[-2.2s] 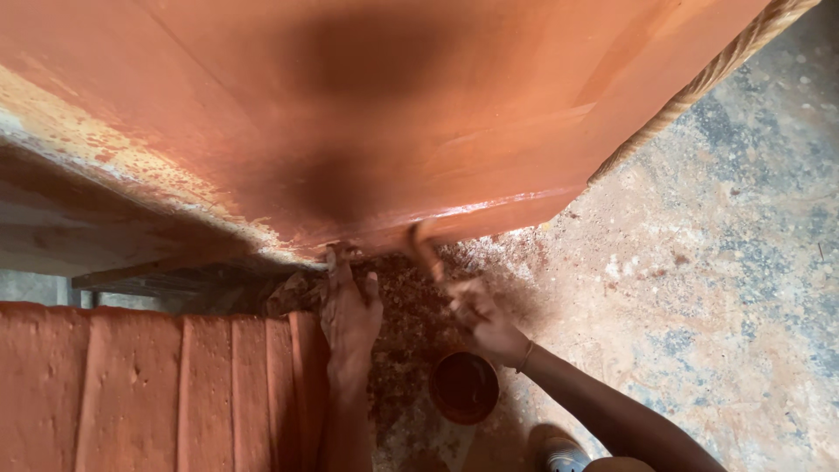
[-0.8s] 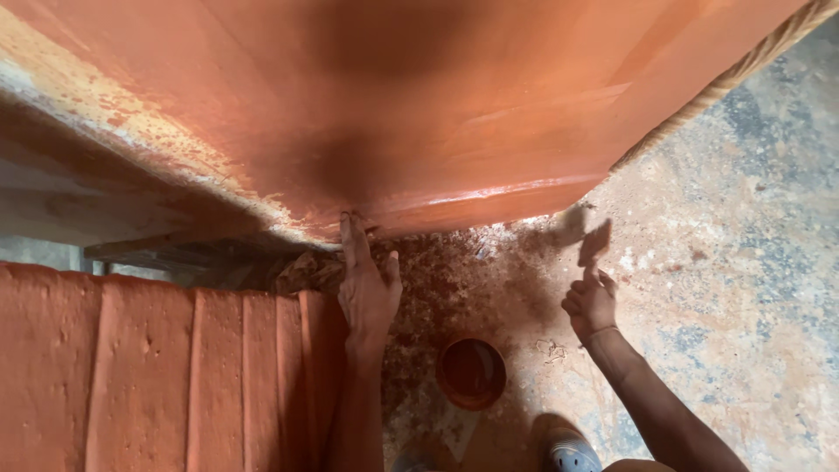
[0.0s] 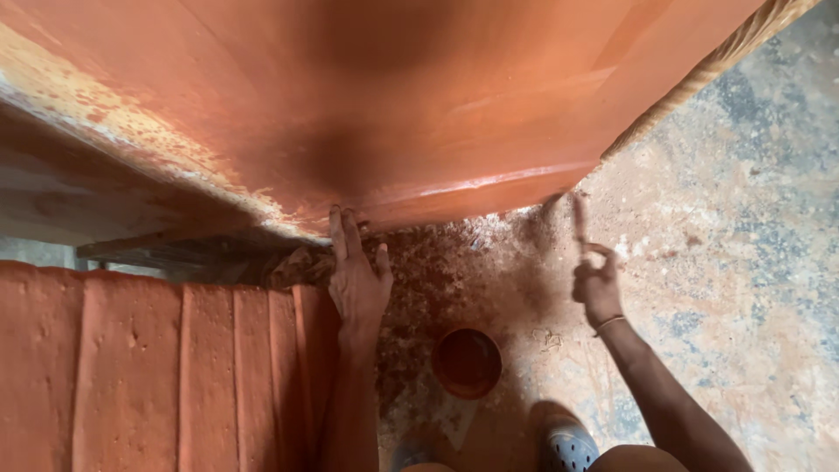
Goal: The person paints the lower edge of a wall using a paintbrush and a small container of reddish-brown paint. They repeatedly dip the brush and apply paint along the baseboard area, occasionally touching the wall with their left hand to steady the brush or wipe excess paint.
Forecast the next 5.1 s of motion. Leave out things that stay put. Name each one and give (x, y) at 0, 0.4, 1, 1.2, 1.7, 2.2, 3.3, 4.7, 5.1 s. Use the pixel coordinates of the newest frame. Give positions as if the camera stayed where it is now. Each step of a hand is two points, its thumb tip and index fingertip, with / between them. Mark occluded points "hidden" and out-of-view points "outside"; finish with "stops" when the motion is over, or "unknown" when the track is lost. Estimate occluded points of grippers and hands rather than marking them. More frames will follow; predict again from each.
flat paintbrush: (579, 229) (517, 340) (493, 359) (509, 360) (510, 361) (478, 262) (384, 226) (561, 171) (416, 181)
left hand: (381, 247)/(340, 211) (378, 246)/(338, 208) (378, 240)/(338, 204) (377, 239)/(336, 203) (378, 240)/(336, 204) (354, 237)/(323, 209) (326, 253)/(302, 229) (335, 248)/(318, 226) (334, 252)/(316, 227)
right hand: (577, 268)/(587, 247) (586, 362)/(562, 344) (523, 384)/(496, 366) (572, 375)/(551, 369) (567, 364)/(551, 357) (532, 295)/(510, 283) (421, 274)/(412, 257) (580, 248)/(576, 209) (438, 256)/(438, 222)

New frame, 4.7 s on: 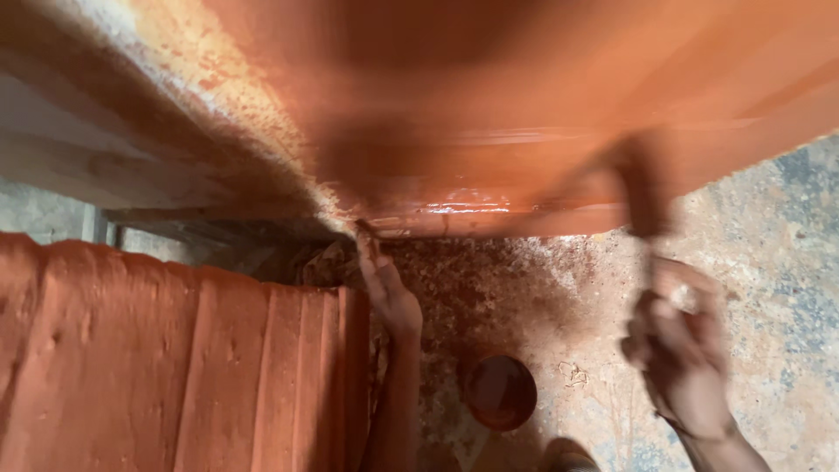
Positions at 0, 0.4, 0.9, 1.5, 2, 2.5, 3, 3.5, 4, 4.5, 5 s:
flat paintbrush: (646, 220) (485, 205) (393, 247) (648, 260) (428, 282) (637, 276) (493, 259) (583, 257) (551, 260) (558, 250) (586, 268)
left hand: (380, 259)/(361, 232) (378, 262)/(359, 233) (374, 285)/(357, 261) (380, 269)/(354, 244) (348, 267)/(328, 244) (364, 260)/(352, 240) (374, 263)/(360, 241) (384, 257)/(369, 234) (389, 258)/(372, 234) (390, 259)/(369, 233) (378, 259)/(360, 235)
right hand: (655, 302)/(659, 262) (496, 285)/(504, 252) (431, 305)/(419, 272) (654, 305)/(640, 275) (465, 323)/(458, 313) (629, 307)/(630, 291) (534, 294)/(523, 270) (581, 286)/(573, 285) (570, 300)/(569, 270) (568, 292)/(559, 306) (582, 316)/(575, 301)

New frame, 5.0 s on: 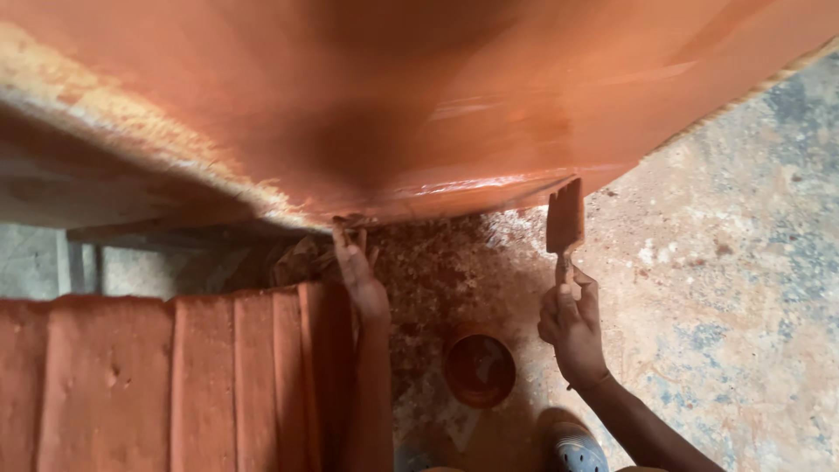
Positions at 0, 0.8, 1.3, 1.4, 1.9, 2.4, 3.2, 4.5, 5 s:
flat paintbrush: (565, 236) (517, 223) (392, 261) (378, 248) (609, 233) (397, 257) (442, 258) (346, 226) (413, 221)
left hand: (350, 246)/(333, 224) (336, 267)/(319, 239) (336, 268)/(317, 239) (334, 267)/(314, 240) (345, 253)/(334, 224) (333, 268)/(313, 238) (463, 298)/(455, 266) (371, 271)/(371, 248) (425, 273)/(440, 264)
right hand: (563, 286)/(557, 271) (538, 274)/(530, 249) (418, 275)/(415, 269) (409, 272)/(403, 273) (593, 285)/(609, 252) (430, 304)/(417, 297) (473, 340)/(457, 297) (583, 209)/(611, 155) (591, 208)/(603, 155)

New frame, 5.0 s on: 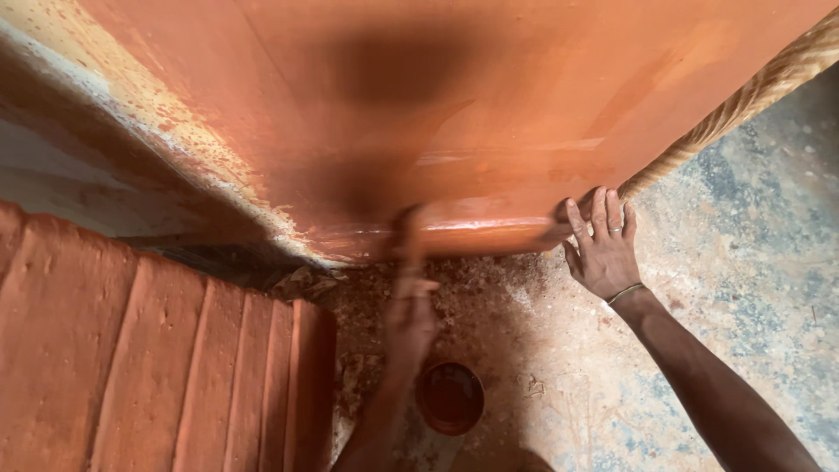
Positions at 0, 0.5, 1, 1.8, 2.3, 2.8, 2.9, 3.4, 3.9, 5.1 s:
flat paintbrush: (412, 246) (412, 242) (373, 233) (509, 192) (351, 204) (539, 170) (456, 170) (332, 230) (292, 253) (397, 277)
left hand: (420, 291)/(434, 285) (448, 273)/(439, 251) (384, 283)/(379, 255) (509, 237)/(507, 202) (392, 241)/(366, 206) (531, 242)/(516, 193) (455, 243)/(445, 200) (358, 266)/(318, 228) (331, 308)/(288, 278) (406, 303)/(410, 295)

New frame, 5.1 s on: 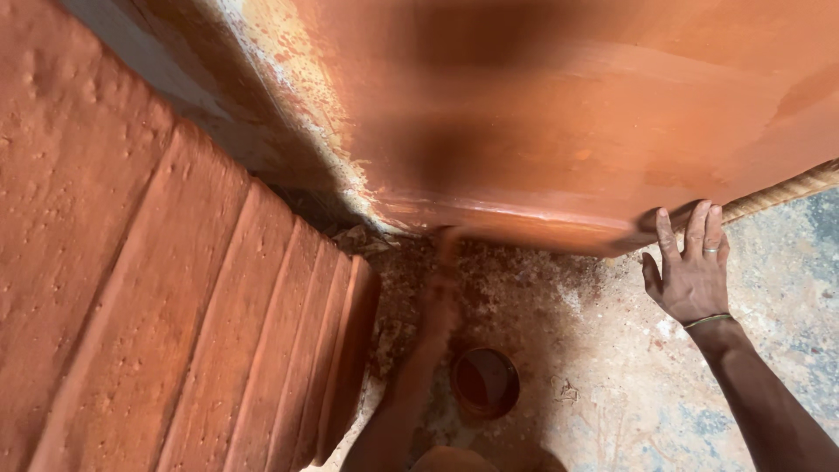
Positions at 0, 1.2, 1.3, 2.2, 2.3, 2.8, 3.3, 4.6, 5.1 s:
flat paintbrush: (446, 254) (431, 248) (458, 251) (536, 255) (475, 241) (416, 241) (525, 266) (540, 263) outside
left hand: (449, 282)/(455, 276) (435, 265)/(443, 270) (457, 276)/(465, 288) (510, 296)/(514, 274) (476, 281)/(472, 262) (435, 278)/(438, 266) (522, 312)/(497, 269) (643, 73)/outside (572, 75)/outside
right hand: (643, 258)/(663, 208) (639, 256)/(659, 207) (640, 255)/(659, 205) (638, 253)/(657, 204) (637, 253)/(654, 205) (618, 255)/(644, 210) (517, 289)/(508, 282) (533, 309)/(532, 294) outside

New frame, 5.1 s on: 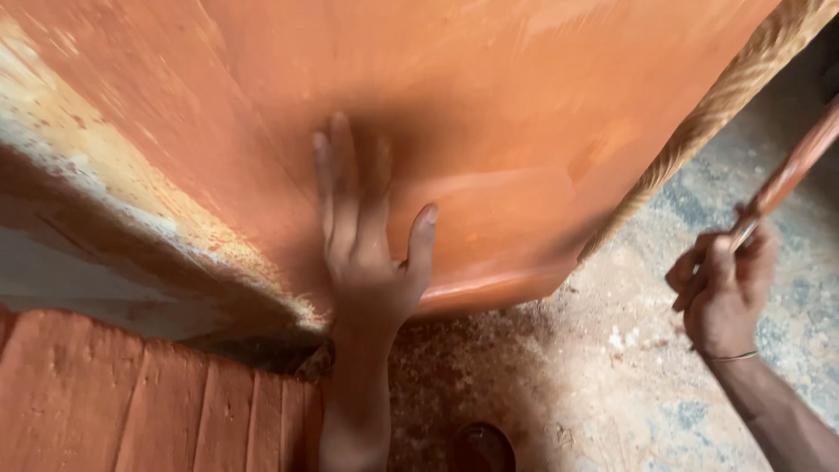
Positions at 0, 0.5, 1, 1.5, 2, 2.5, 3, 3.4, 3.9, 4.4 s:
flat paintbrush: (776, 190) (496, 224) (494, 278) (513, 225) (473, 265) (465, 243) (498, 244) (577, 166) (502, 277) (798, 137)
left hand: (426, 202)/(382, 140) (435, 232)/(375, 138) (441, 225)/(395, 138) (438, 220)/(379, 128) (422, 210)/(377, 125) (387, 212)/(378, 125) (416, 206)/(383, 122) (432, 200)/(384, 118) (435, 207)/(387, 122) (438, 205)/(391, 120)
right hand: (718, 242)/(730, 220) (496, 287)/(480, 255) (521, 307)/(493, 297) (534, 270)/(514, 270) (506, 300)/(481, 286) (485, 302)/(469, 295) (538, 283)/(526, 289) (584, 240)/(561, 204) (533, 310)/(513, 299) (723, 211)/(813, 135)

